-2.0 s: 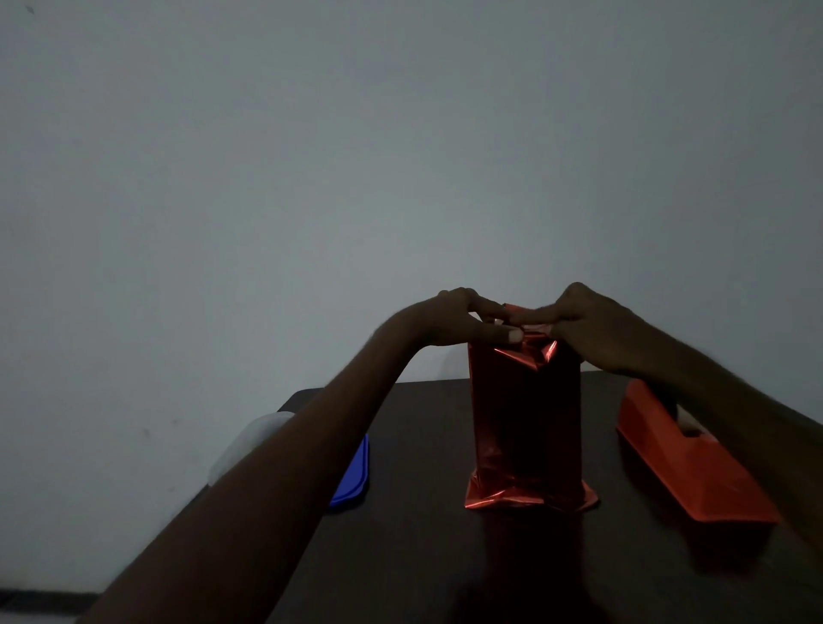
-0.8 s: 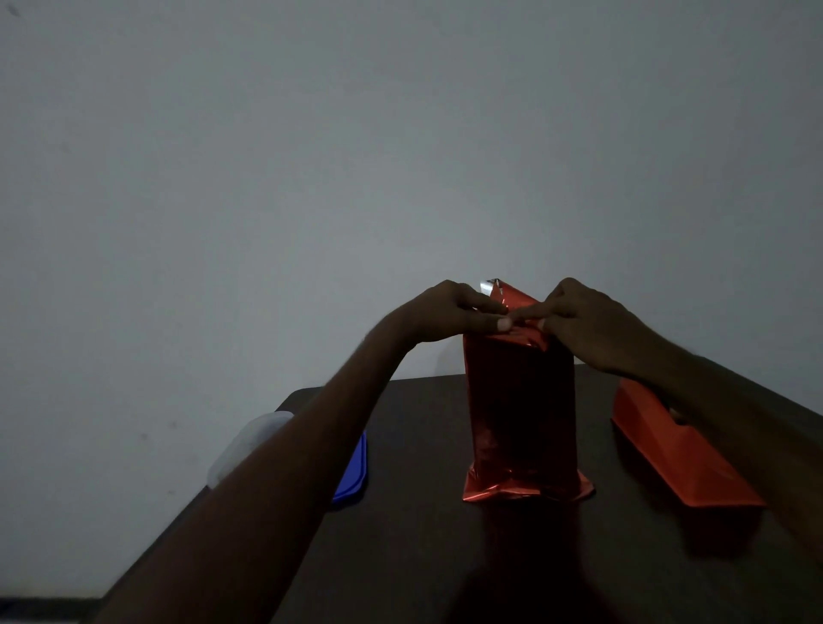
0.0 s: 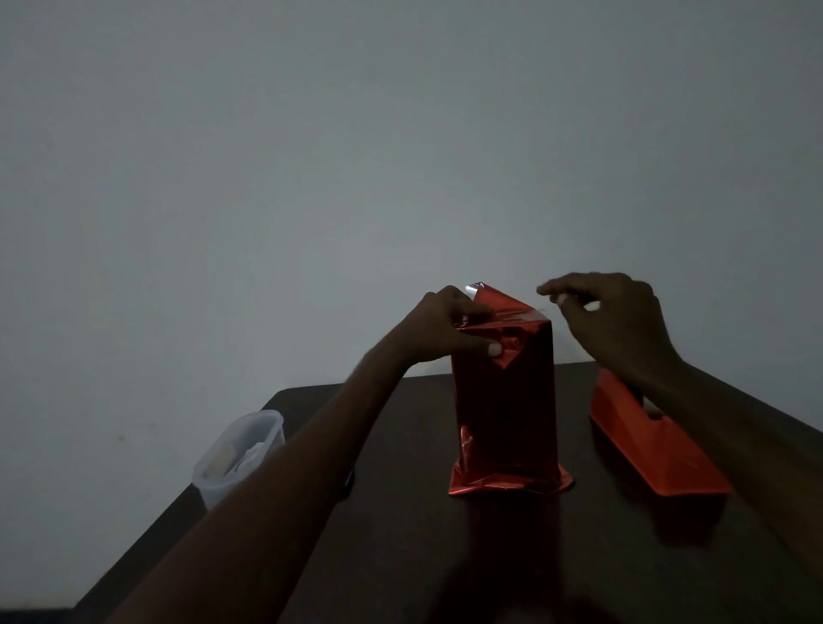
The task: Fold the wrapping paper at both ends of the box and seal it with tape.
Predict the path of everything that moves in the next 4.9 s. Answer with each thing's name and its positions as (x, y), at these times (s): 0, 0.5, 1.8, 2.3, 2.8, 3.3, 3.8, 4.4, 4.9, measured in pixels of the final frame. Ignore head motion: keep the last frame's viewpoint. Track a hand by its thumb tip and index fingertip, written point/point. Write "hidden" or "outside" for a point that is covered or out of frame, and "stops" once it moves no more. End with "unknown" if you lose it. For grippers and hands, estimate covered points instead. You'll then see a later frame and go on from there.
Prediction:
strip of clear tape: hidden hidden hidden hidden (680, 413) (686, 422) (683, 455) (586, 314) (512, 298)
left hand: (496, 346)/(492, 306) (496, 320)/(495, 318) (507, 326)/(512, 312) (506, 326)/(512, 311) (508, 326)/(514, 312) (506, 326)/(512, 310) stops
right hand: (562, 294)/(541, 287) (509, 321)/(489, 314) (687, 397)/(703, 390) (675, 431)/(684, 418) (696, 403)/(696, 408) (694, 429)/(700, 432) (686, 452)/(703, 447) (589, 315)/(589, 305) (514, 300)/(509, 293)

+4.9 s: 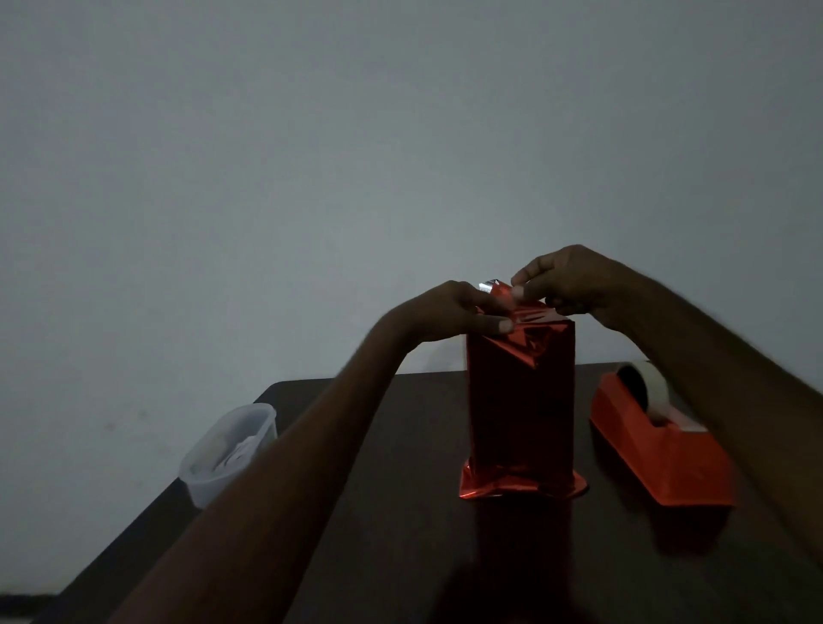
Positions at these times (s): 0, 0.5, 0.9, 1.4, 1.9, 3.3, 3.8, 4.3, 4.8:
box wrapped in red foil paper: (521, 401) (521, 402) (520, 402) (521, 404) (524, 401) (525, 388) (511, 384) stops
left hand: (505, 326)/(513, 313) (507, 325)/(515, 308) (509, 324)/(516, 309) (507, 324)/(514, 309) (492, 279)/(487, 283) (505, 306)/(504, 268) (511, 277)/(513, 271) (507, 278)/(502, 262) (514, 279)/(523, 270)
right hand: (520, 299)/(515, 292) (515, 313)/(526, 307) (523, 315)/(555, 310) (514, 320)/(523, 332) (526, 322)/(535, 328) (549, 336)/(551, 317) (551, 324)/(547, 320) (544, 314)/(544, 326) (543, 317)/(546, 327)

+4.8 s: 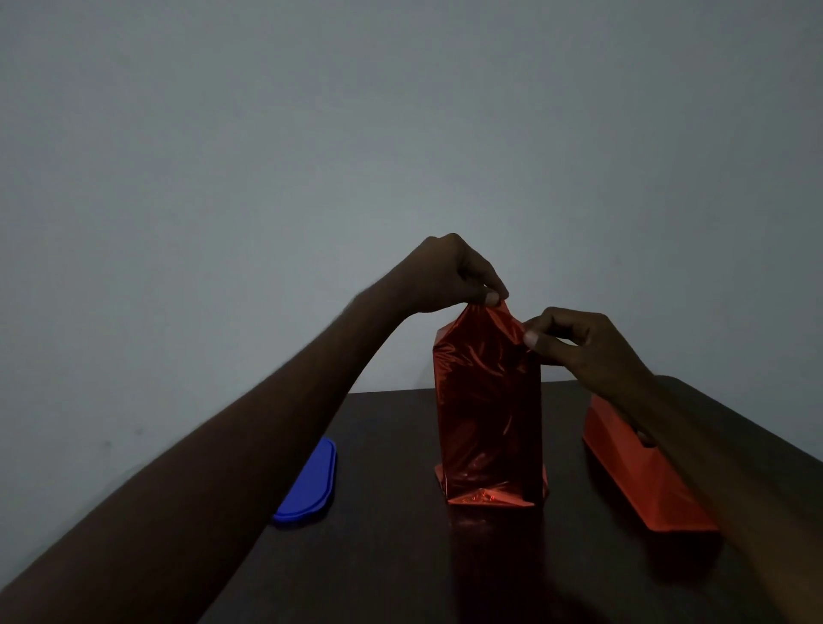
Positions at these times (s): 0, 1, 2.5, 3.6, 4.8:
left hand: (494, 298)/(504, 289) (497, 298)/(501, 293) (489, 309)/(480, 314) (476, 297)/(460, 312) (476, 319)/(450, 329)
right hand: (525, 336)/(528, 347) (526, 335)/(528, 348) (523, 328)/(522, 322) (521, 329)/(500, 329) (511, 329)/(500, 330)

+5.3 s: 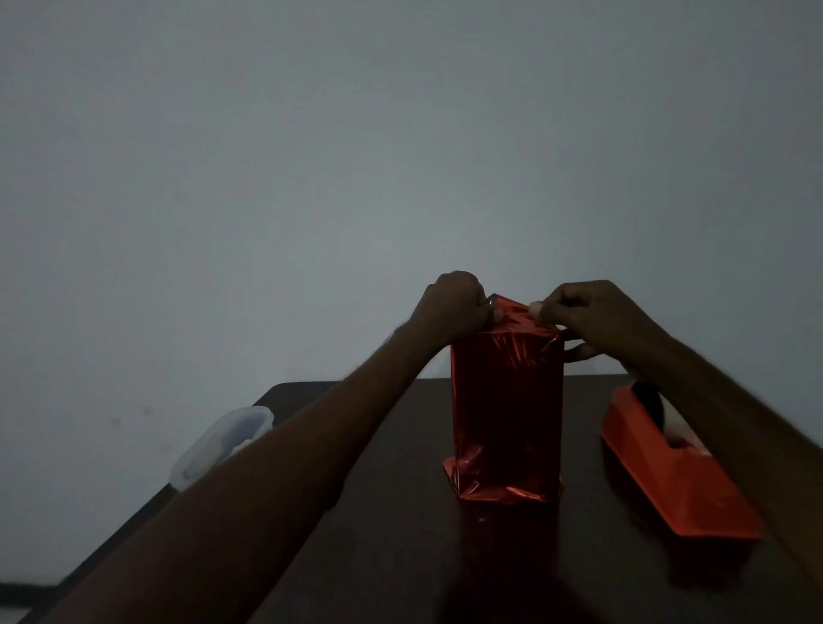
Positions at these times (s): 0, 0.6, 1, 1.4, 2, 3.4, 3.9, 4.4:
left hand: (496, 306)/(470, 316) (497, 304)/(470, 316) (495, 305)/(471, 316) (497, 316)/(478, 306) (490, 295)/(484, 289) (542, 363)/(518, 310) (539, 369)/(518, 315) (538, 368)/(516, 315)
right hand: (530, 308)/(539, 324) (529, 317)/(538, 336) (527, 321)/(538, 324) (531, 324)/(520, 316) (527, 320)/(520, 314) (712, 435)/(724, 416) (707, 454)/(736, 446) (740, 444)/(736, 461)

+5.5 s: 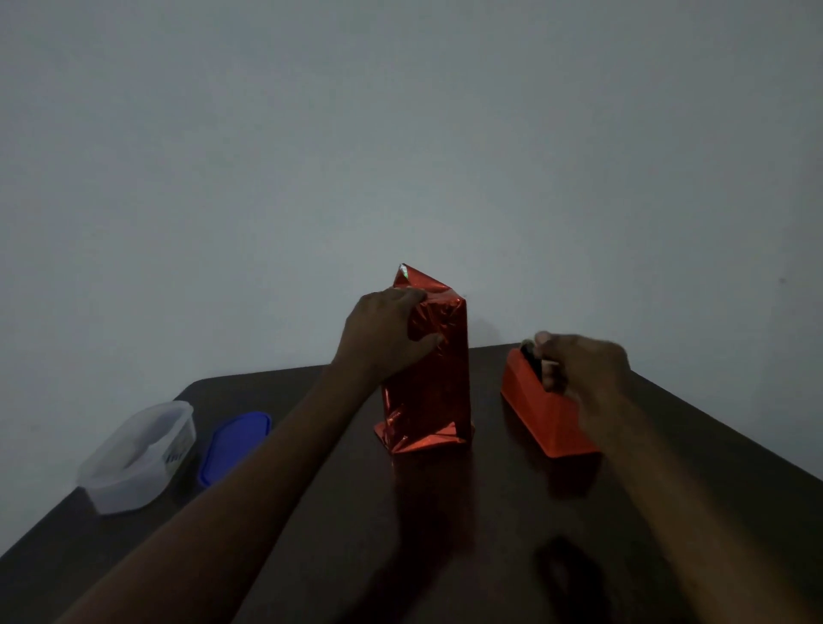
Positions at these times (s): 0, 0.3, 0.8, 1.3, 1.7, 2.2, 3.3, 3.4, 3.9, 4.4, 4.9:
strip of clear tape: (538, 342) (454, 273) (434, 292) stops
strip of clear tape: hidden hidden hidden hidden hidden hidden hidden hidden (575, 390) (586, 414) (465, 271)
right hand: (533, 342)/(535, 348) (452, 269)/(463, 279) (438, 297)/(457, 283) (439, 286)/(442, 303) (432, 299)/(442, 305) (466, 298)/(473, 321) (569, 370)/(575, 370) (568, 367)/(570, 374) (580, 397)/(586, 407) (579, 415)/(577, 416) (466, 270)/(467, 275)

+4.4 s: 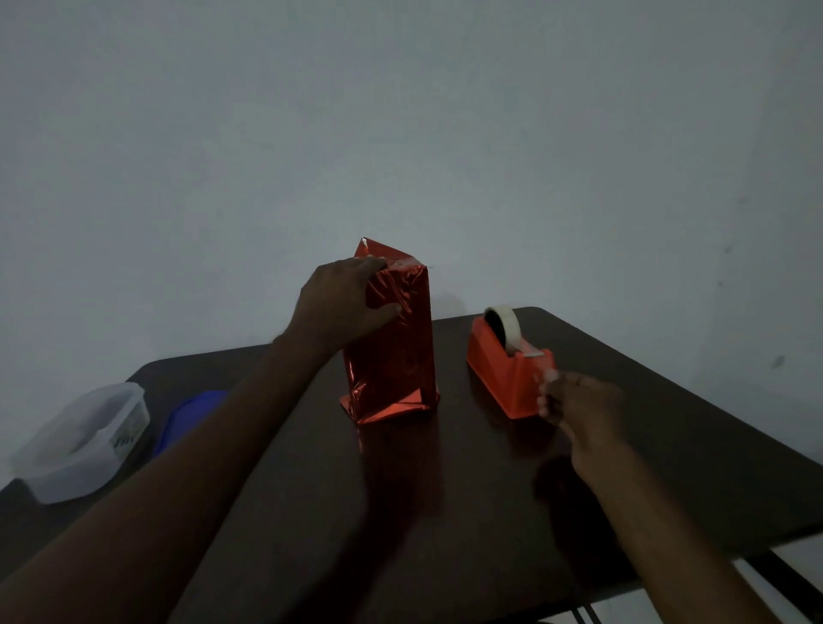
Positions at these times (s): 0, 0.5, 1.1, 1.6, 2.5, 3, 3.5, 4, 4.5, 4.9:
strip of clear tape: (547, 376) (427, 236) (376, 248) (368, 231) (362, 249) (354, 257) (354, 258) (357, 263) (362, 268) (354, 265)
left hand: (399, 306)/(381, 256) (397, 301)/(382, 253) (368, 244)/(372, 252) (351, 221)/(345, 231) (342, 250)/(326, 258) (341, 247)/(328, 256) (342, 239)/(328, 251) (353, 256)/(341, 262) (354, 268)/(333, 268) (345, 272)/(336, 271)
right hand: (541, 378)/(539, 378) (429, 235)/(429, 240) (386, 246)/(385, 247) (380, 238)/(385, 242) (380, 243)/(383, 247) (368, 260)/(364, 251) (368, 261)/(364, 252) (370, 262)/(367, 252) (370, 263)/(369, 257) (361, 258)/(360, 260)

